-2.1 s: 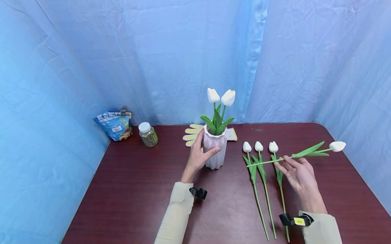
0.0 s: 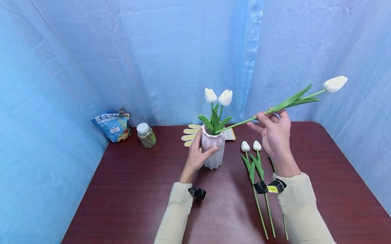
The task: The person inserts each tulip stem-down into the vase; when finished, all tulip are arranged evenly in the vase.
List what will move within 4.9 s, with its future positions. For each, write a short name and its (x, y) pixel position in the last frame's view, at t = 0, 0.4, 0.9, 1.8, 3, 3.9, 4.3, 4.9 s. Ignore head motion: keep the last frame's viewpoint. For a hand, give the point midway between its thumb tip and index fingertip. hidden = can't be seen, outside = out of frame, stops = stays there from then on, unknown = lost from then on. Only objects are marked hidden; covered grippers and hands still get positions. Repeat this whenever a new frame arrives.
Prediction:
white tulip with green stem and leaves: (285, 104) (276, 104) (253, 119) (248, 115) (222, 125) stops
right hand: (266, 112) (252, 114) (233, 126) (241, 128) (250, 128) (288, 142) (296, 150) (293, 164)

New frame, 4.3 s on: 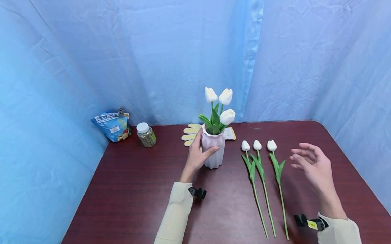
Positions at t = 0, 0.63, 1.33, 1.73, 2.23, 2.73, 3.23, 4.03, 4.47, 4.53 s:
white tulip with green stem and leaves: (279, 179) (279, 179) (279, 179) (278, 178) (278, 178) (280, 179) (283, 178) (285, 173) (291, 170) (291, 170)
right hand: (296, 150) (294, 164) (285, 174) (282, 181) (281, 182) (283, 183) (284, 182) (283, 177) (288, 175) (289, 174)

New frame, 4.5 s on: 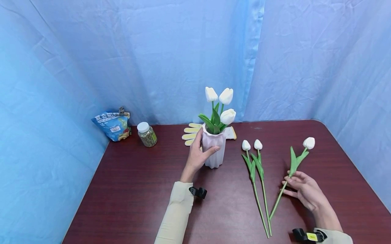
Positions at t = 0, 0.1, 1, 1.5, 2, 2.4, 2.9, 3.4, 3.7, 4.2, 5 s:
white tulip with green stem and leaves: (292, 171) (293, 172) (300, 160) (301, 156) (304, 150) (303, 143) (296, 129) (289, 119) (282, 114) (280, 109) (274, 103)
right hand: (289, 174) (290, 174) (291, 162) (292, 156) (294, 150) (293, 143) (285, 128) (277, 120) (270, 116) (264, 111) (253, 110)

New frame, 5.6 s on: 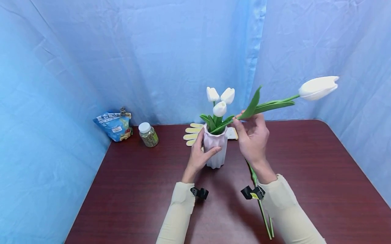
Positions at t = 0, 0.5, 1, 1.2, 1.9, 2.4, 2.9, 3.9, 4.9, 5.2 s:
white tulip with green stem and leaves: (262, 108) (240, 119) (239, 119) (240, 119) (227, 125) (227, 125) (212, 127) stops
right hand: (240, 116) (228, 127) (239, 130) (250, 123) (239, 125) (235, 129) (230, 128) (292, 137) (279, 166) (273, 174)

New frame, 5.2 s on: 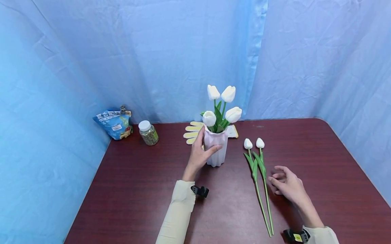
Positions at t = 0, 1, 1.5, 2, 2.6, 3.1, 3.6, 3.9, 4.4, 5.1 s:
white tulip with green stem and leaves: (264, 176) (265, 176) (268, 175) (274, 173) (283, 170) (290, 167) (300, 161) (307, 156) (312, 144) (305, 125)
right hand: (273, 172) (268, 183) (271, 182) (274, 180) (281, 176) (286, 171) (294, 164) (299, 158) (299, 147) (289, 129)

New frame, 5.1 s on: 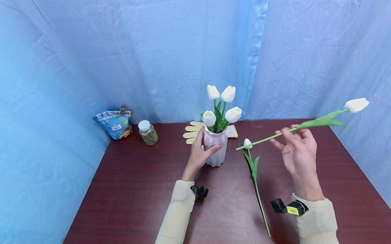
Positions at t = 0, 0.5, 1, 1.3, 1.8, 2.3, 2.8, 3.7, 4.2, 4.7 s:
white tulip with green stem and leaves: (305, 125) (295, 114) (286, 110) (283, 108) (281, 106) (280, 104) (266, 108) (258, 113) (259, 112) (246, 117)
right hand: (289, 129) (278, 119) (268, 114) (264, 112) (262, 112) (254, 112) (238, 119) (256, 117) (270, 108) (259, 114)

